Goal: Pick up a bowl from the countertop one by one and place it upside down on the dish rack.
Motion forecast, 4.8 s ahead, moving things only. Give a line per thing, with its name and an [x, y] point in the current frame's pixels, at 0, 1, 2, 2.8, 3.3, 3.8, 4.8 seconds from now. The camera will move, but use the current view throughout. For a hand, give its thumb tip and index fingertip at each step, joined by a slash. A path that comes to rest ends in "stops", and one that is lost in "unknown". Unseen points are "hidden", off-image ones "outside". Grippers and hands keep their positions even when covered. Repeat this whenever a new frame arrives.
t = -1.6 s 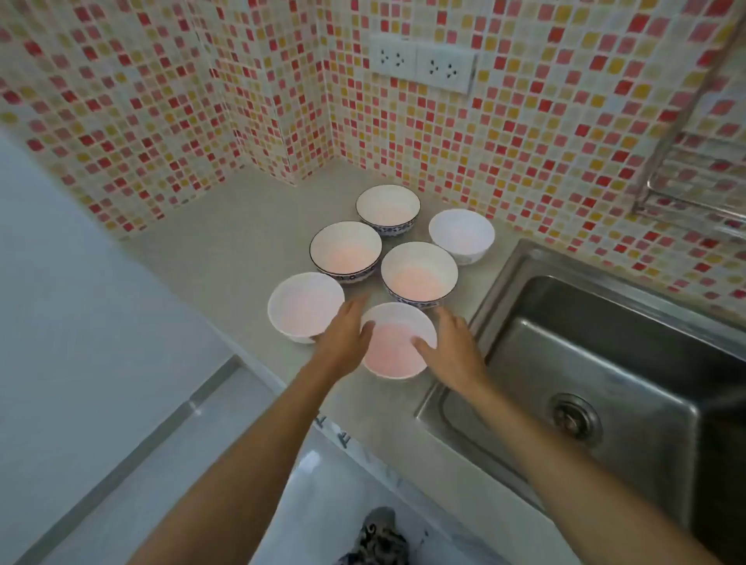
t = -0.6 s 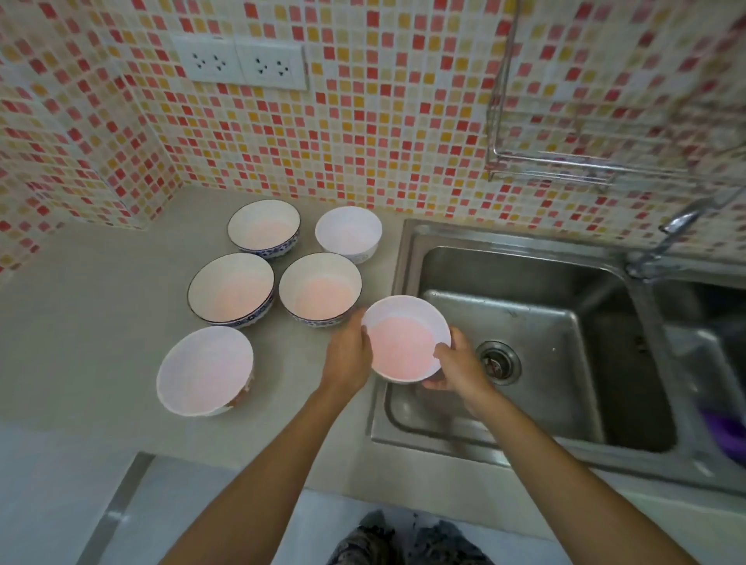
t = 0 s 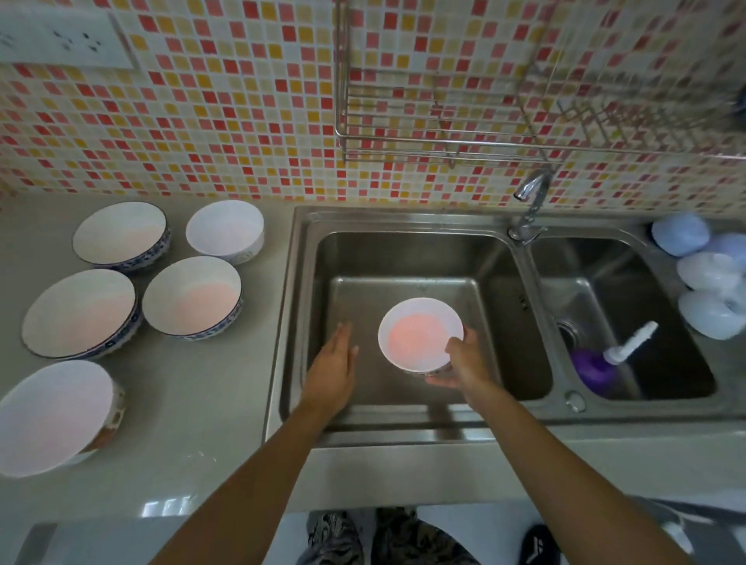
white bowl with brown bear print: [421, 335] [438, 330] [410, 337] [527, 192] [550, 60] [495, 88] [505, 102]
left hand: [357, 346]/[348, 321] [354, 380]/[334, 354] [354, 380]/[334, 351] [435, 118]/[425, 60] [435, 119]/[408, 74] [437, 126]/[409, 73] [407, 169]/[375, 114]
right hand: [447, 347]/[453, 329] [427, 349]/[454, 331] [434, 383]/[424, 334] [566, 196]/[549, 189] [590, 66]/[590, 59] [506, 130]/[507, 59] [470, 121]/[485, 75]

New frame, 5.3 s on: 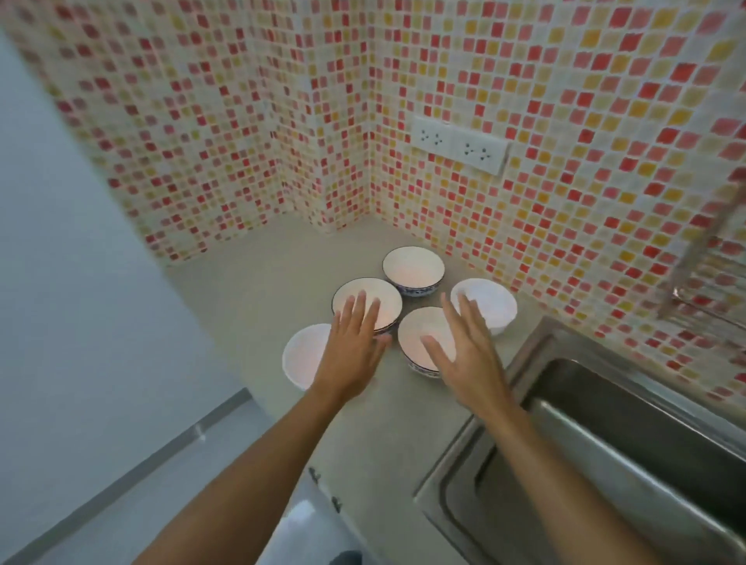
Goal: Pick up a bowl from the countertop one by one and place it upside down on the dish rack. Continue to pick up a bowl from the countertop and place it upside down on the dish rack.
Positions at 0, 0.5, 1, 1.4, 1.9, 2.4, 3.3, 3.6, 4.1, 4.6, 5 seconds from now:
white bowl with cartoon characters: [308, 355] [324, 355] [367, 353] [512, 398] [671, 536] outside outside outside outside outside outside
left hand: [386, 334]/[375, 300] [304, 345]/[294, 327] [330, 332]/[344, 318] [473, 358]/[484, 346] [594, 485]/[584, 444] [549, 551]/[532, 499] [550, 552]/[531, 499] [551, 552]/[531, 497] [648, 453]/[641, 403] outside [745, 327]/outside
right hand: [425, 334]/[444, 292] [340, 364]/[351, 357] [393, 378]/[394, 354] [537, 434]/[537, 401] outside/[706, 558] outside outside outside outside outside outside

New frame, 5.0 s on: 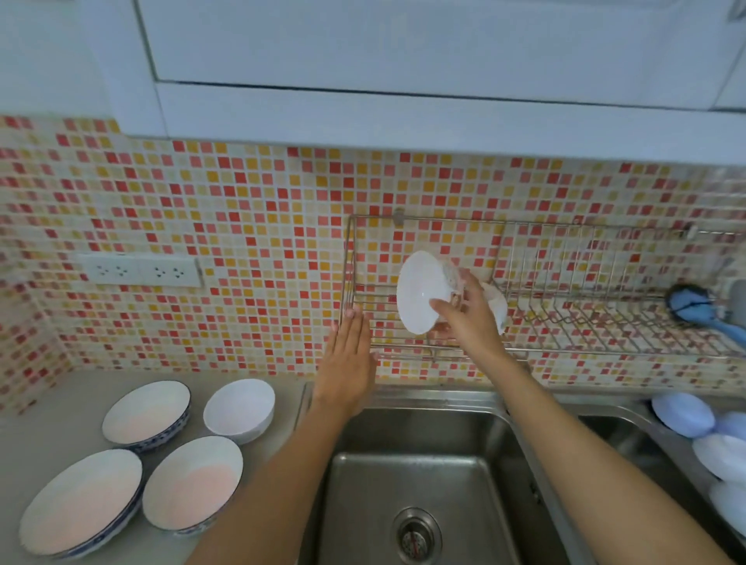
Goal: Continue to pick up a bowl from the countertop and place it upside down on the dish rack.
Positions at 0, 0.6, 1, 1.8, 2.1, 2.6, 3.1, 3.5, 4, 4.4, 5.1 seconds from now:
white bowl with brown bear print: [493, 308] [493, 308] [493, 308] [461, 308] [459, 310] [455, 309] [461, 310] stops
white bowl with cartoon characters: [428, 292] [386, 305] [385, 309] [392, 304] stops
white bowl with bear and red dots: [239, 410] [239, 410] [239, 410] [239, 410] [239, 410] [239, 410] [239, 410] [239, 410] [246, 406] [280, 400] [392, 467]
left hand: [376, 347]/[364, 313] [374, 348]/[364, 315] [377, 351]/[366, 316] [416, 325]/[405, 294] [415, 325]/[404, 295] [389, 355]/[375, 311] [216, 448]/[205, 415] [207, 416]/[200, 401] [214, 416]/[209, 403] [245, 398]/[249, 389] [347, 483]/[338, 459]
right hand: [433, 303]/[458, 269] [398, 335]/[390, 285] [393, 334]/[391, 296] [453, 313]/[475, 292] [469, 301]/[475, 292] [460, 302]/[480, 280] [288, 431]/[287, 398] [247, 438]/[267, 412] [255, 425]/[273, 413] [287, 419]/[298, 406] [410, 503]/[408, 471]

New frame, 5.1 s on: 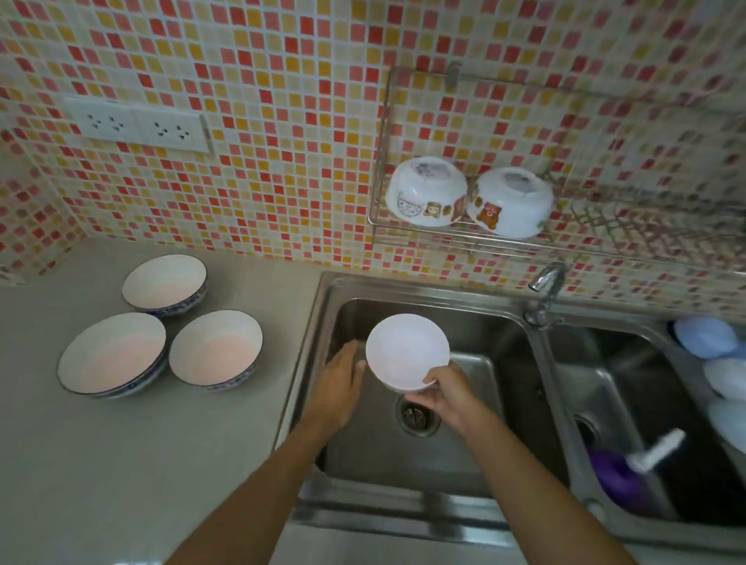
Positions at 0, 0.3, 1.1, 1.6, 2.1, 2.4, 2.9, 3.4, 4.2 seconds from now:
white bowl with bear and red dots: [407, 352] [440, 384] [456, 415] [442, 408] [433, 408] [456, 370] [513, 281] [511, 138] [420, 180]
left hand: [364, 361]/[355, 339] [387, 440]/[370, 410] [379, 454]/[361, 419] [377, 449]/[360, 418] [377, 449]/[359, 414] [384, 410]/[365, 371] [421, 229]/[411, 187] [404, 240]/[391, 197] [403, 243]/[392, 197]
right hand: [422, 384]/[422, 357] [458, 418]/[452, 394] [452, 444]/[475, 417] [438, 447]/[464, 405] [445, 449]/[452, 397] [472, 385]/[484, 367] [552, 301]/[532, 282] [516, 156]/[553, 118] [438, 216]/[428, 158]

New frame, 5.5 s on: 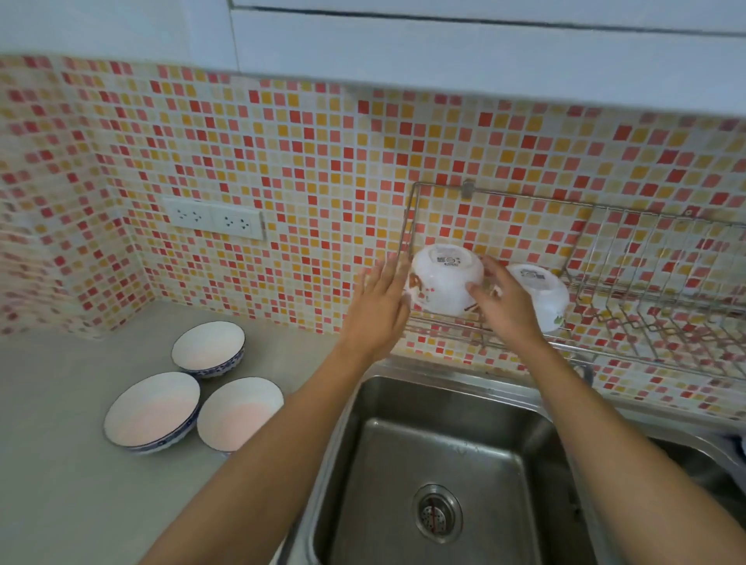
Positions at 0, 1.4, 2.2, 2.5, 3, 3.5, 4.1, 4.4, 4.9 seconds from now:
blue-patterned ceramic bowl: [239, 414] [274, 423] [442, 458] [476, 482] [488, 521] [484, 510] [501, 509] [528, 457] [617, 343]
left hand: [412, 292]/[406, 255] [237, 385]/[243, 391] [409, 412]/[417, 419] [419, 486]/[406, 473] [408, 552]/[380, 514] [402, 549]/[378, 509] [410, 549]/[383, 501] [422, 421]/[418, 380] [497, 339]/[478, 296]
right hand: [468, 282]/[480, 253] [296, 450]/[301, 418] [464, 499]/[465, 458] [494, 512]/[502, 472] [506, 536]/[508, 486] [495, 554]/[498, 485] [521, 530]/[531, 477] [561, 502]/[540, 457] [656, 379]/[635, 352]

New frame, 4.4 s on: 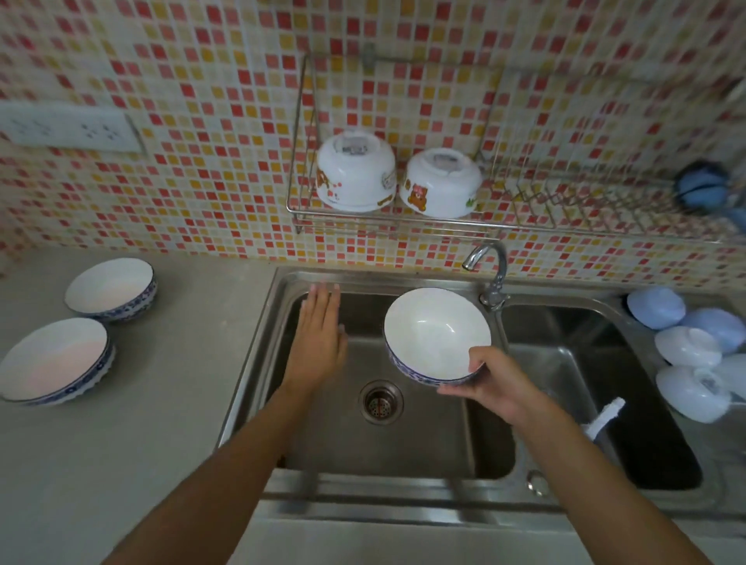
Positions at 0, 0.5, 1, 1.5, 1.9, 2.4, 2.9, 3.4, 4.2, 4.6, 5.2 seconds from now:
white bowl with bear and red dots: [356, 170] [356, 170] [356, 170] [356, 170] [356, 170] [356, 170] [356, 170] [356, 170] [355, 166] [317, 169] hidden
blue-patterned ceramic bowl: [437, 337] [506, 208] [523, 131] [485, 123] [441, 160] [440, 169] [446, 172] [450, 178] [439, 180] [408, 181] hidden
left hand: [340, 323]/[331, 285] [399, 229]/[380, 189] [398, 234]/[380, 187] [398, 242]/[380, 190] [397, 239]/[379, 190] [400, 242]/[380, 189] [408, 222]/[390, 183] [425, 190]/[417, 162] [367, 182]/[343, 143] [123, 227]/[87, 194] outside
right hand: [463, 367]/[450, 336] [535, 239]/[522, 220] [528, 145]/[576, 108] [474, 171]/[485, 105] [463, 200]/[421, 156] [463, 211]/[435, 153] [439, 199]/[461, 152] [439, 196]/[462, 158] [441, 182]/[455, 160] [198, 209]/[202, 182] [59, 366]/[103, 342]

